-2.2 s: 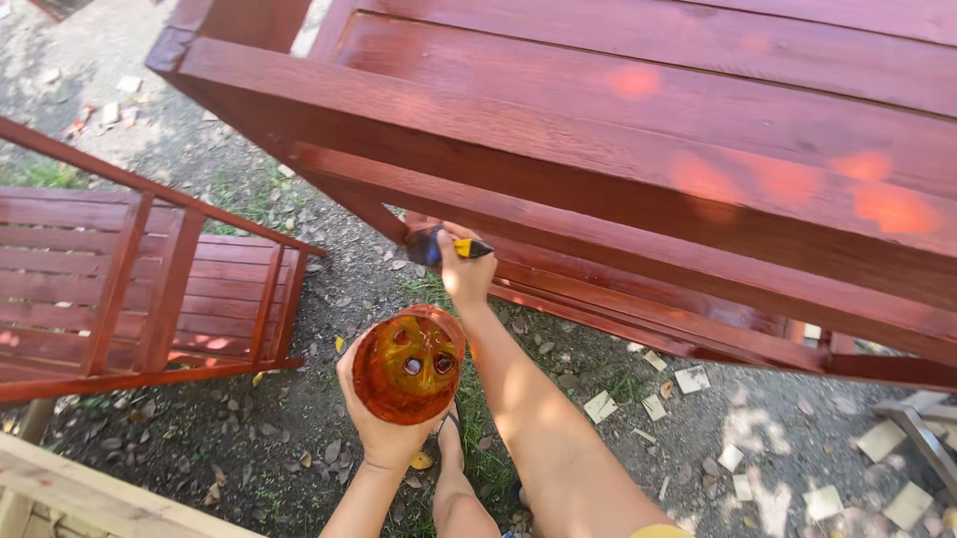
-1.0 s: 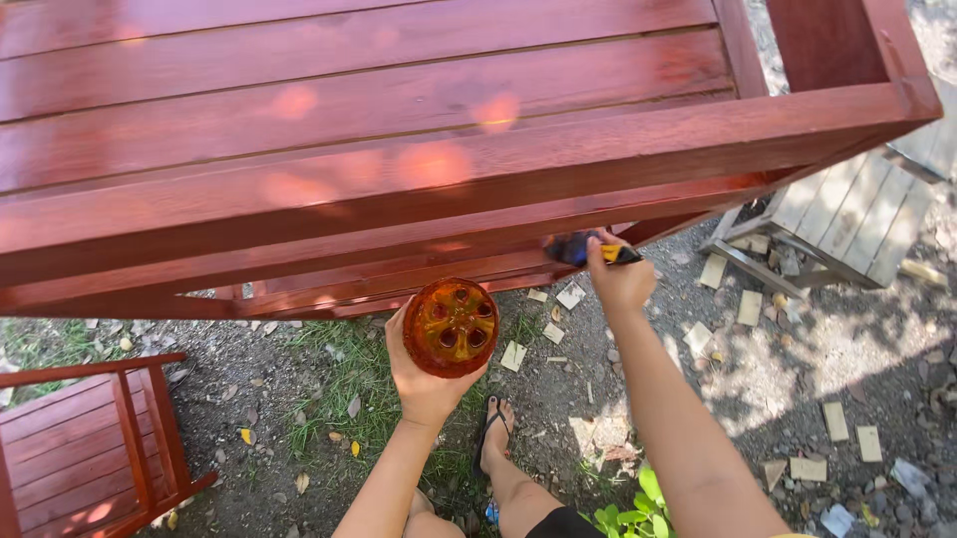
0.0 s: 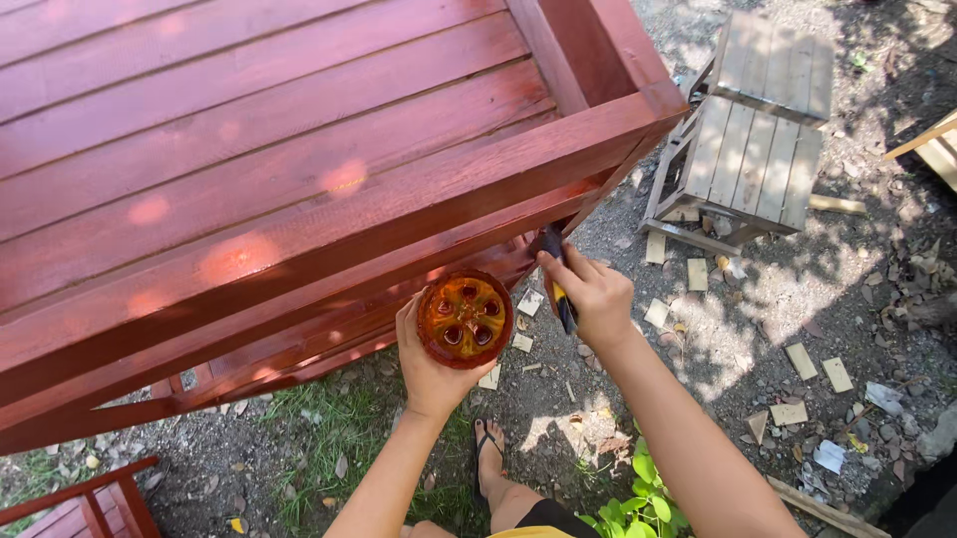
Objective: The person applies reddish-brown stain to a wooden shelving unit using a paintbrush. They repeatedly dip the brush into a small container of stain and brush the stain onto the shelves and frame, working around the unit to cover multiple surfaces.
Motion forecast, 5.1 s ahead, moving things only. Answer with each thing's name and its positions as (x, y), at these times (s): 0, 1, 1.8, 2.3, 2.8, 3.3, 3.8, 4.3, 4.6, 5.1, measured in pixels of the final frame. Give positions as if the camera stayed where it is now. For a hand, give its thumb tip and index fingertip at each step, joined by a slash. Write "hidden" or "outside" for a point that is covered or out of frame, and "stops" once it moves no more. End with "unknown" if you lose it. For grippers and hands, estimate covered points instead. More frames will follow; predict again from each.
plastic cup of reddish-brown stain: (465, 318) (451, 367) (439, 379) (455, 367) (415, 373) (214, 450) (60, 512) outside outside outside
paintbrush with yellow and black handle: (555, 272) (638, 249) (647, 285) (684, 245) (570, 234) (276, 343) (174, 302) (82, 339) outside outside
left hand: (495, 347)/(428, 294) (485, 409)/(404, 342) (476, 425)/(394, 353) (492, 407)/(409, 334) (460, 413)/(369, 343) (290, 465)/(145, 450) (167, 510)/outside outside outside (76, 530)/outside
right hand: (556, 287)/(543, 262) (625, 245)/(635, 231) (643, 273)/(652, 268) (666, 241)/(682, 227) (569, 232)/(562, 214) (275, 353)/(261, 336) (176, 307)/(162, 279) (76, 343)/(50, 329) outside outside

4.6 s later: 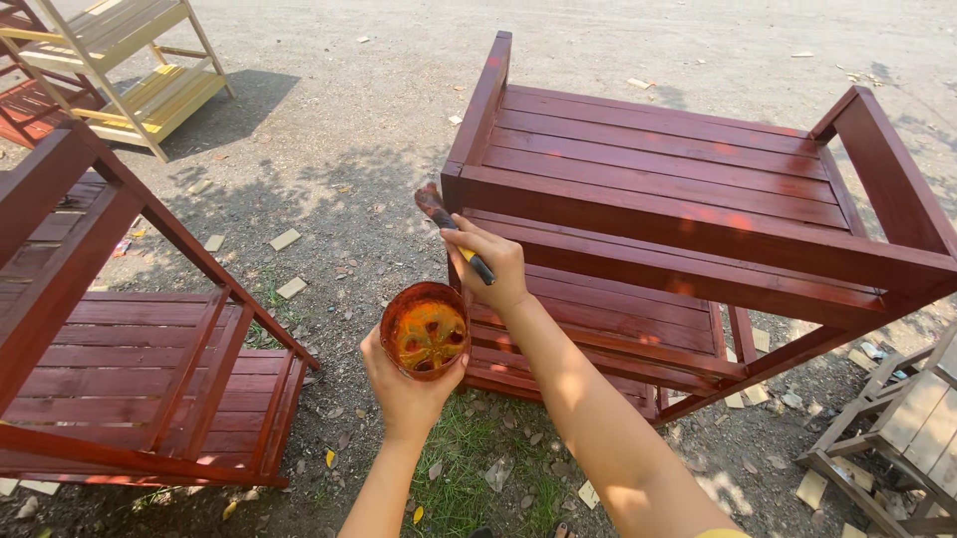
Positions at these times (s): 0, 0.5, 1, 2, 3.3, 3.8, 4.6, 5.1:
plastic cup of reddish-brown stain: (426, 330) (488, 296) (535, 288) (532, 283) (495, 284) (503, 280) (467, 292) (473, 290)
paintbrush with yellow and black handle: (453, 233) (622, 283) (566, 286) (658, 285) (630, 249) (645, 267) (570, 277) (651, 290)
left hand: (462, 353)/(397, 314) (505, 334)/(449, 275) (552, 308)/(506, 257) (547, 322)/(500, 259) (519, 317)/(465, 267) (524, 314)/(472, 264) (493, 322)/(446, 280) (498, 321)/(447, 279)
right hand: (454, 240)/(456, 229) (607, 281)/(612, 264) (552, 289)/(550, 274) (649, 289)/(658, 275) (609, 250)/(616, 238) (626, 265)/(634, 256) (565, 286)/(566, 277) (635, 297)/(642, 286)

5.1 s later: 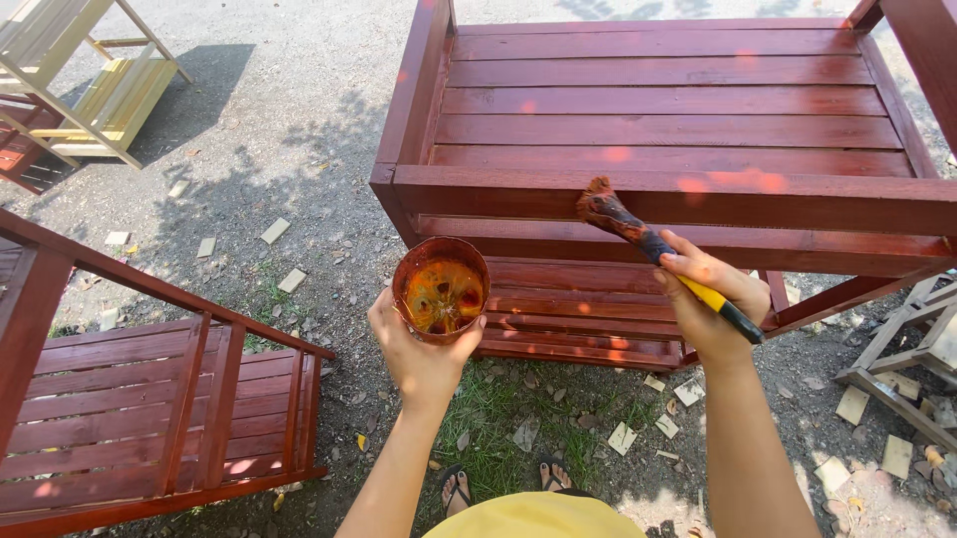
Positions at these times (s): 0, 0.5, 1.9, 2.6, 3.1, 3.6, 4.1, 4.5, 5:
plastic cup of reddish-brown stain: (441, 288) (411, 304) (673, 315) (756, 334) (718, 320) (734, 316) (770, 325) (790, 327) (833, 342)
paintbrush with yellow and black handle: (667, 259) (510, 232) (862, 292) outside (884, 335) outside outside outside outside
left hand: (479, 320)/(406, 281) (454, 330)/(372, 293) (686, 361)/(644, 284) (760, 382)/(735, 293) (738, 372)/(702, 287) (746, 368)/(714, 282) (775, 379)/(740, 281) (795, 382)/(756, 277) (827, 395)/(792, 282)
right hand: (647, 268)/(655, 255) (500, 243)/(499, 229) (849, 295)/(872, 284) outside (872, 343)/(895, 331) outside outside outside outside

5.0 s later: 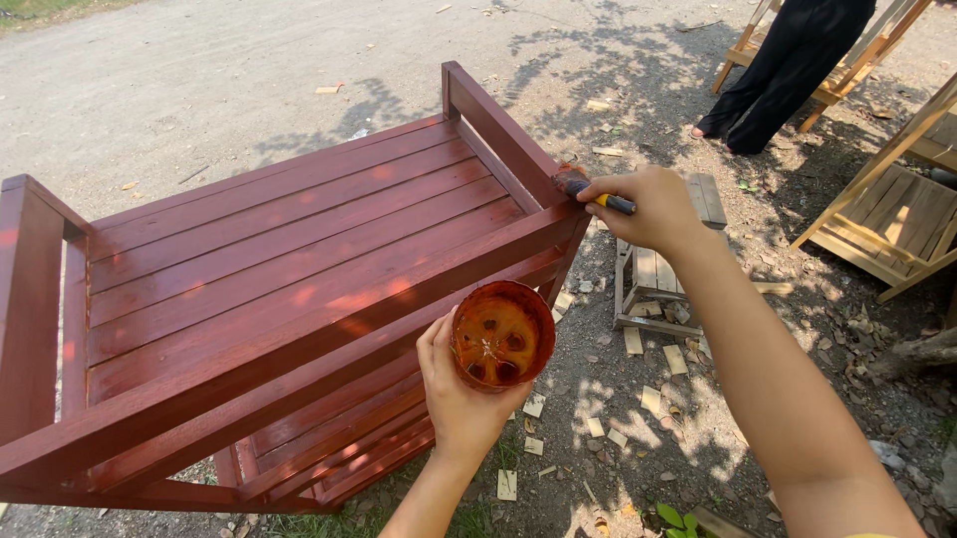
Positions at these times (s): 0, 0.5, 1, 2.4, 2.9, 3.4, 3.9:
plastic cup of reddish-brown stain: (502, 335) (513, 333) (536, 322) (583, 165) (533, 160) (572, 277) (579, 318)
paintbrush with yellow and black handle: (592, 193) (628, 214) (591, 180) (558, 107) (548, 100) (517, 244) (506, 257)
left hand: (524, 372)/(454, 308) (531, 377)/(467, 304) (556, 365)/(491, 295) (602, 183)/(551, 160) (553, 169)/(507, 162) (582, 266)/(568, 302) (589, 298)/(580, 349)
right hand: (595, 211)/(588, 197) (635, 219)/(622, 207) (597, 194)/(592, 178) (557, 122)/(547, 111) (542, 109)/(534, 96) (519, 244)/(509, 250) (511, 255)/(498, 258)

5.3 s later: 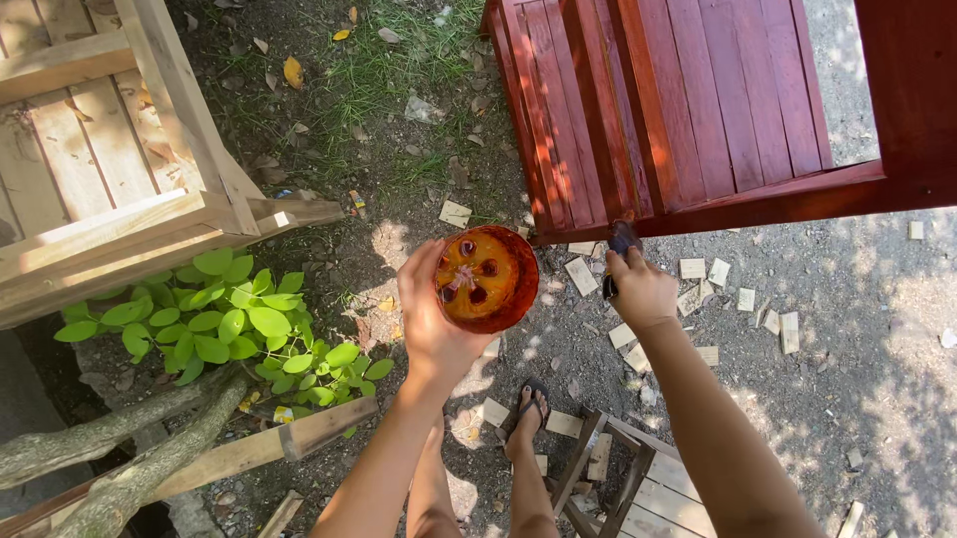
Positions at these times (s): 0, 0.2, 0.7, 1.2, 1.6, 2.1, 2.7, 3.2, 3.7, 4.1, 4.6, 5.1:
plastic cup of reddish-brown stain: (484, 278) (493, 288) (601, 354) (540, 291) (535, 248) (528, 223) (522, 216) (522, 230) (558, 274) (554, 288) (578, 303) (603, 296)
paintbrush with yellow and black handle: (618, 257) (684, 249) (905, 237) (692, 311) (681, 250) (583, 206) (589, 213) (604, 201) (671, 236) (602, 247) (619, 246) (666, 235)
left hand: (514, 309)/(441, 246) (521, 318)/(452, 256) (596, 392)/(567, 296) (553, 326)/(509, 258) (550, 266)/(509, 224) (545, 238)/(501, 207) (538, 236)/(494, 204) (537, 248)/(496, 217) (562, 288)/(529, 254) (561, 306)/(533, 268) (587, 324)/(564, 277) (612, 317)/(591, 270)
right hand: (619, 285)/(609, 247) (680, 250)/(680, 240) (902, 238)/(912, 236) (687, 304)/(703, 286) (644, 222)/(647, 220) (570, 213)/(564, 205) (586, 213)/(576, 205) (595, 196)/(595, 188) (659, 211)/(662, 209) (597, 242)/(603, 232) (616, 234)/(617, 226) (661, 228)/(666, 221)

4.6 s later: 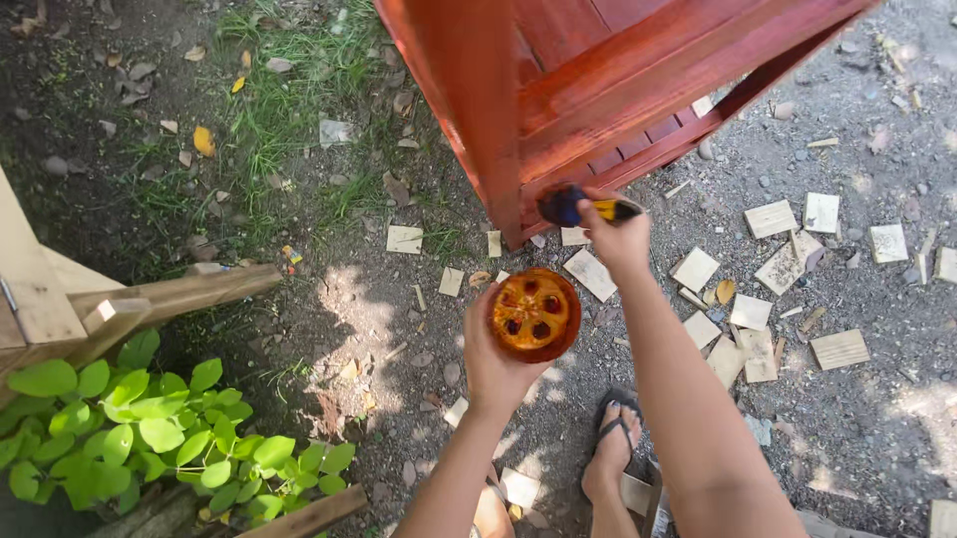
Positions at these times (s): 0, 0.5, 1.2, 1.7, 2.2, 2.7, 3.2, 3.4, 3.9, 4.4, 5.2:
plastic cup of reddish-brown stain: (534, 315) (579, 293) (540, 279) (540, 279) (607, 247) (620, 242) (646, 241) (659, 238) (811, 258) outside hidden
paintbrush with yellow and black handle: (588, 208) (672, 166) (572, 236) (673, 159) (721, 133) (698, 150) (731, 138) (758, 200) outside hidden hidden
left hand: (562, 345)/(497, 282) (608, 324)/(544, 258) (524, 281)/(501, 256) (513, 277)/(504, 258) (629, 267)/(568, 223) (642, 267)/(580, 211) (680, 290)/(615, 205) (692, 293)/(633, 199) (820, 319)/(781, 187) outside unknown
right hand: (573, 190)/(576, 177) (659, 157)/(664, 144) (569, 212)/(571, 205) (661, 152)/(666, 144) (702, 143)/(707, 117) (679, 177)/(673, 140) (718, 141)/(712, 108) (731, 213)/(732, 195) outside unknown

